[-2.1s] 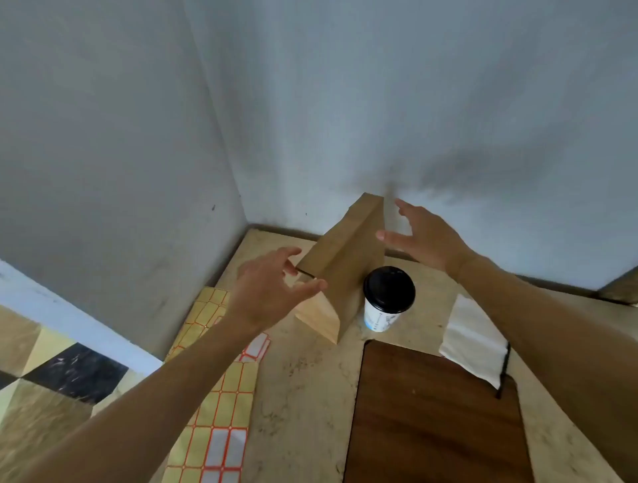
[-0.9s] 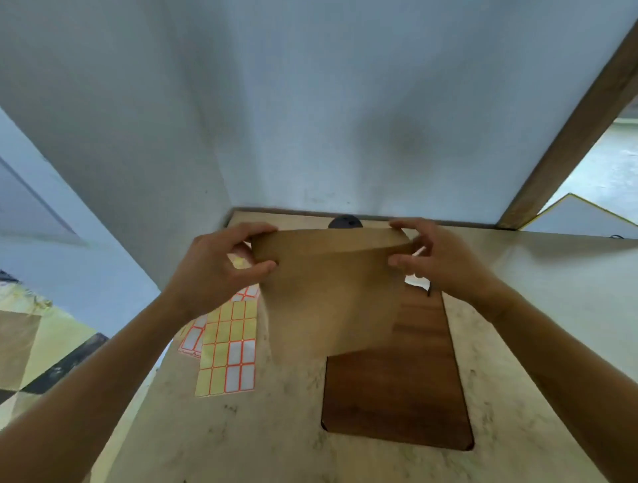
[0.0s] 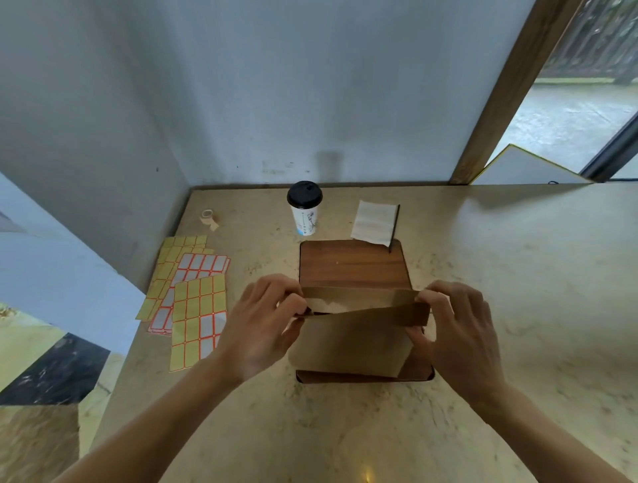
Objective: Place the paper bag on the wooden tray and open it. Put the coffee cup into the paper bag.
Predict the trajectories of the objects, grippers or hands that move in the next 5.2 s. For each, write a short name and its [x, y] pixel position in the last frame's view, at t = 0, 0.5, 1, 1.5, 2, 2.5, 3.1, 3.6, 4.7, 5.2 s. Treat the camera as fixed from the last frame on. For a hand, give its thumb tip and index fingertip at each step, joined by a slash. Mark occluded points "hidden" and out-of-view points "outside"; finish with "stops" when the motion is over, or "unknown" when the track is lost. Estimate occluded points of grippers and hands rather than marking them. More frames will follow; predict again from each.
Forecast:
brown paper bag: [356, 334] [350, 338] [358, 316] [366, 313] [360, 302] [359, 293] [358, 295] [355, 299] [348, 310] [343, 302]
white coffee cup with black lid: [305, 207] [305, 207] [305, 207] [305, 207] [305, 207] [305, 207] [299, 205] [304, 203] [331, 288] hidden
left hand: [304, 318]/[300, 309] [333, 317]/[310, 328] [347, 328]/[346, 314] [322, 363]/[346, 285] [332, 335]/[341, 267] [328, 324]/[334, 257] [313, 302]/[336, 250] [313, 311]/[336, 251] [320, 327]/[320, 264] [319, 331]/[323, 258]
right hand: [404, 327]/[421, 300] [375, 347]/[385, 346] [367, 346]/[372, 341] [385, 354]/[360, 296] [375, 345]/[344, 266] [328, 228]/[322, 218] [301, 219]/[293, 177] [306, 210]/[296, 182] [331, 324]/[319, 259] [331, 330]/[319, 281]

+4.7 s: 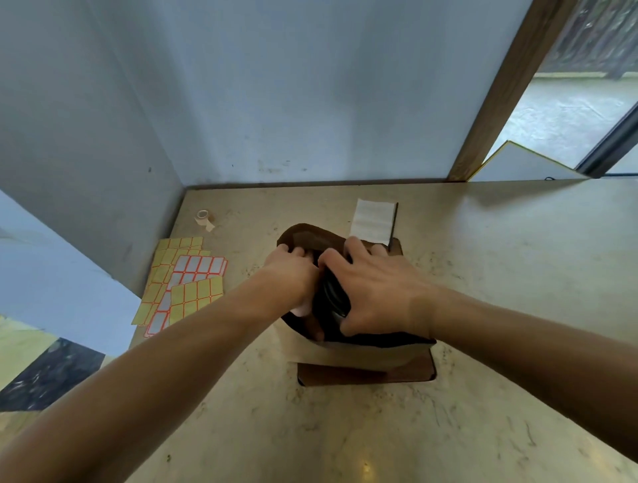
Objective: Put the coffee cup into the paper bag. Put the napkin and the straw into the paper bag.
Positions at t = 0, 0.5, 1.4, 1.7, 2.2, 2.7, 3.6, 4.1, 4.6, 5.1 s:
brown paper bag: [351, 314] [347, 305] [341, 299] [341, 297] [345, 300] [347, 303] [350, 292] [353, 294] [354, 292] [353, 287]
white coffee cup with black lid: [334, 292] hidden hidden hidden [319, 318] stops
white napkin: [373, 221] [373, 221] [373, 221] [373, 221] [373, 221] [373, 221] [373, 221] [370, 218] [368, 224] [369, 208]
left hand: [323, 331]/[321, 266] [322, 336]/[324, 260] [318, 337]/[320, 254] [319, 335]/[321, 253] [321, 333]/[326, 252] [317, 328]/[331, 256] [323, 326]/[336, 246] [312, 334]/[323, 265] [308, 329]/[321, 259] [319, 325]/[335, 248]
right hand: [335, 329]/[322, 263] [333, 333]/[320, 283] [297, 330]/[291, 293] [298, 325]/[294, 287] [330, 332]/[316, 271] [364, 324]/[351, 252] [378, 201]/[379, 194] [379, 227]/[381, 219] [383, 221]/[382, 222] [376, 204]/[380, 201]

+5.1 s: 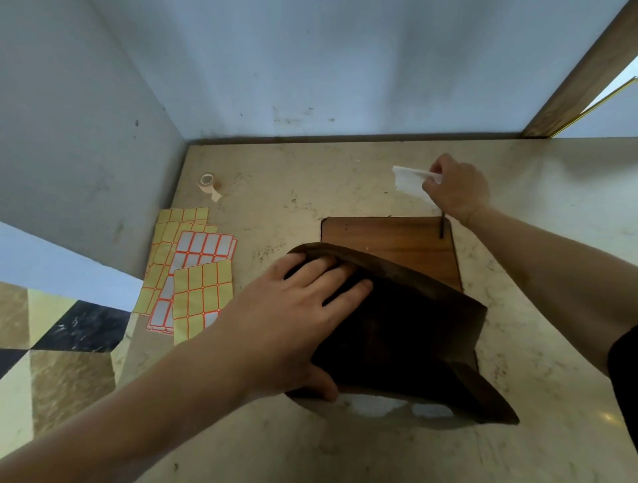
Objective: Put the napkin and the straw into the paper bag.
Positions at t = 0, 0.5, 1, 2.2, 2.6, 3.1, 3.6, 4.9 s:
brown paper bag: [399, 339] [391, 359] [381, 387] [384, 359] [371, 359] [374, 356] [379, 357] [395, 366]
white napkin: [417, 183] [427, 216] [389, 316] [384, 343] hidden hidden hidden [375, 355]
left hand: [346, 389]/[374, 273] [348, 384]/[376, 285] [348, 373]/[354, 290] [342, 417]/[361, 290] [337, 415]/[354, 285] [341, 416]/[358, 285] [343, 417]/[366, 288] [399, 363]/[418, 281]
right hand: [426, 178]/[433, 173] [442, 193]/[439, 189] [400, 288]/[390, 282] [379, 312]/[379, 310] [362, 326]/[368, 312] [354, 334]/[359, 311] [372, 345]/[366, 330] [430, 347]/[412, 293]

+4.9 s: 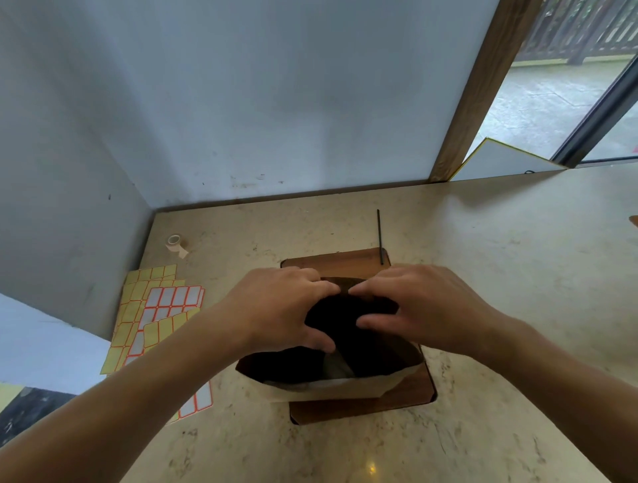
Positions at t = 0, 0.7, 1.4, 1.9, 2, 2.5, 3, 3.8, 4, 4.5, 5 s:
brown paper bag: [337, 344] [339, 325] [340, 326] [330, 336] [330, 338] [328, 343] [321, 344] [325, 342] [325, 339] [326, 347] [329, 374]
thin black straw: [380, 237] [380, 237] [371, 235] [343, 195] [322, 210] [345, 324] hidden hidden hidden hidden hidden
left hand: [340, 341]/[348, 281] [336, 373]/[367, 281] [321, 382]/[346, 281] [303, 393]/[324, 286] [301, 394]/[319, 288] [301, 392]/[316, 291] [298, 391]/[317, 287] [298, 392]/[317, 292] [298, 392]/[317, 292] [297, 385]/[316, 293] [288, 355]/[291, 309]
right hand: [355, 319]/[342, 287] [376, 242]/[389, 243] [380, 248]/[385, 251] [348, 205]/[342, 195] [334, 218]/[321, 213] [323, 352]/[312, 337] [328, 330]/[328, 331] [333, 330]/[330, 326] [333, 335]/[329, 330] [341, 332]/[336, 332] [368, 360]/[370, 350]

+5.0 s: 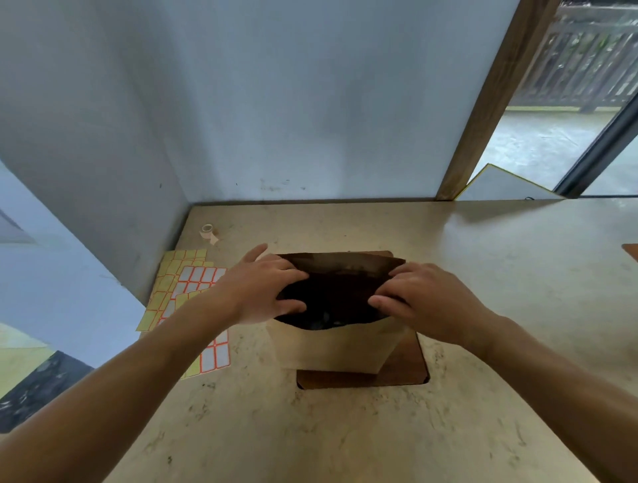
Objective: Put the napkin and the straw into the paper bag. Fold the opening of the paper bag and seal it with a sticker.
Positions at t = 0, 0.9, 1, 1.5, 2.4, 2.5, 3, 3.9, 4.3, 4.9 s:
brown paper bag: [339, 317] [334, 315] [336, 310] [332, 321] [327, 339] [328, 342] [335, 334] [332, 335] [330, 329] [346, 318]
yellow sticker sheet with four white labels: [204, 339] [204, 339] [204, 339] [204, 339] [204, 339] [204, 339] [204, 339] [204, 339] [204, 339] [184, 327]
left hand: [308, 301]/[311, 271] [287, 319]/[285, 279] [294, 319]/[293, 264] [288, 301]/[289, 274] [313, 295]/[304, 301] [320, 308]/[315, 304] [290, 297]/[292, 297] [278, 304]/[282, 296] [213, 316]/[217, 311] [178, 335]/[175, 323]
right hand: [370, 294]/[373, 303] [384, 329]/[383, 300] [384, 327]/[376, 279] [372, 306]/[373, 289] [334, 314]/[336, 306] [333, 309]/[333, 306] [363, 305]/[358, 301] [364, 306]/[359, 296] [300, 304]/[298, 288] [202, 322]/[202, 312]

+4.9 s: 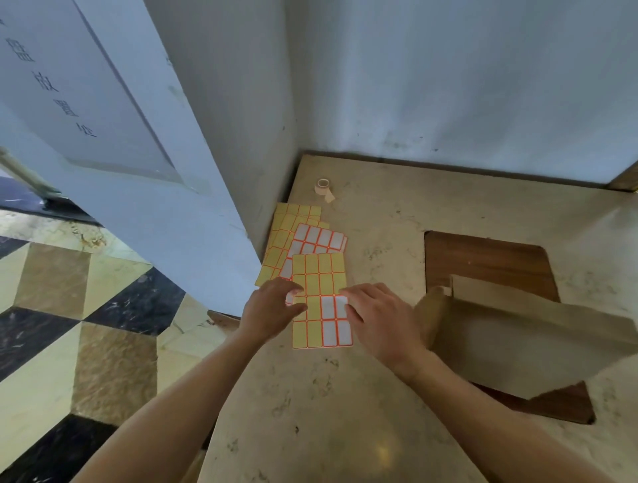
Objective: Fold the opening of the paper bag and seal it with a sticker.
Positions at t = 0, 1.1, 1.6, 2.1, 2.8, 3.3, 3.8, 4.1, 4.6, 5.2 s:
yellow sticker sheet with four white labels: [321, 301] [321, 285] [334, 317] [390, 371] [419, 389] [417, 389] [421, 397] [411, 394] [419, 390] [394, 366]
left hand: [305, 304]/[300, 289] [295, 264]/[287, 244] [283, 275]/[257, 254] [378, 340]/[377, 324] [412, 363]/[406, 351] [401, 357]/[397, 350] [394, 355]/[403, 362] [395, 361]/[395, 354] [389, 356]/[398, 361] [367, 331]/[368, 339]
right hand: [346, 303]/[343, 290] [345, 263]/[355, 251] [364, 331]/[360, 319] [400, 352]/[397, 348] [416, 355]/[408, 352] [407, 356]/[407, 355] [406, 357]/[405, 350] [401, 352]/[400, 351] [400, 360]/[395, 351] [396, 339]/[394, 336]

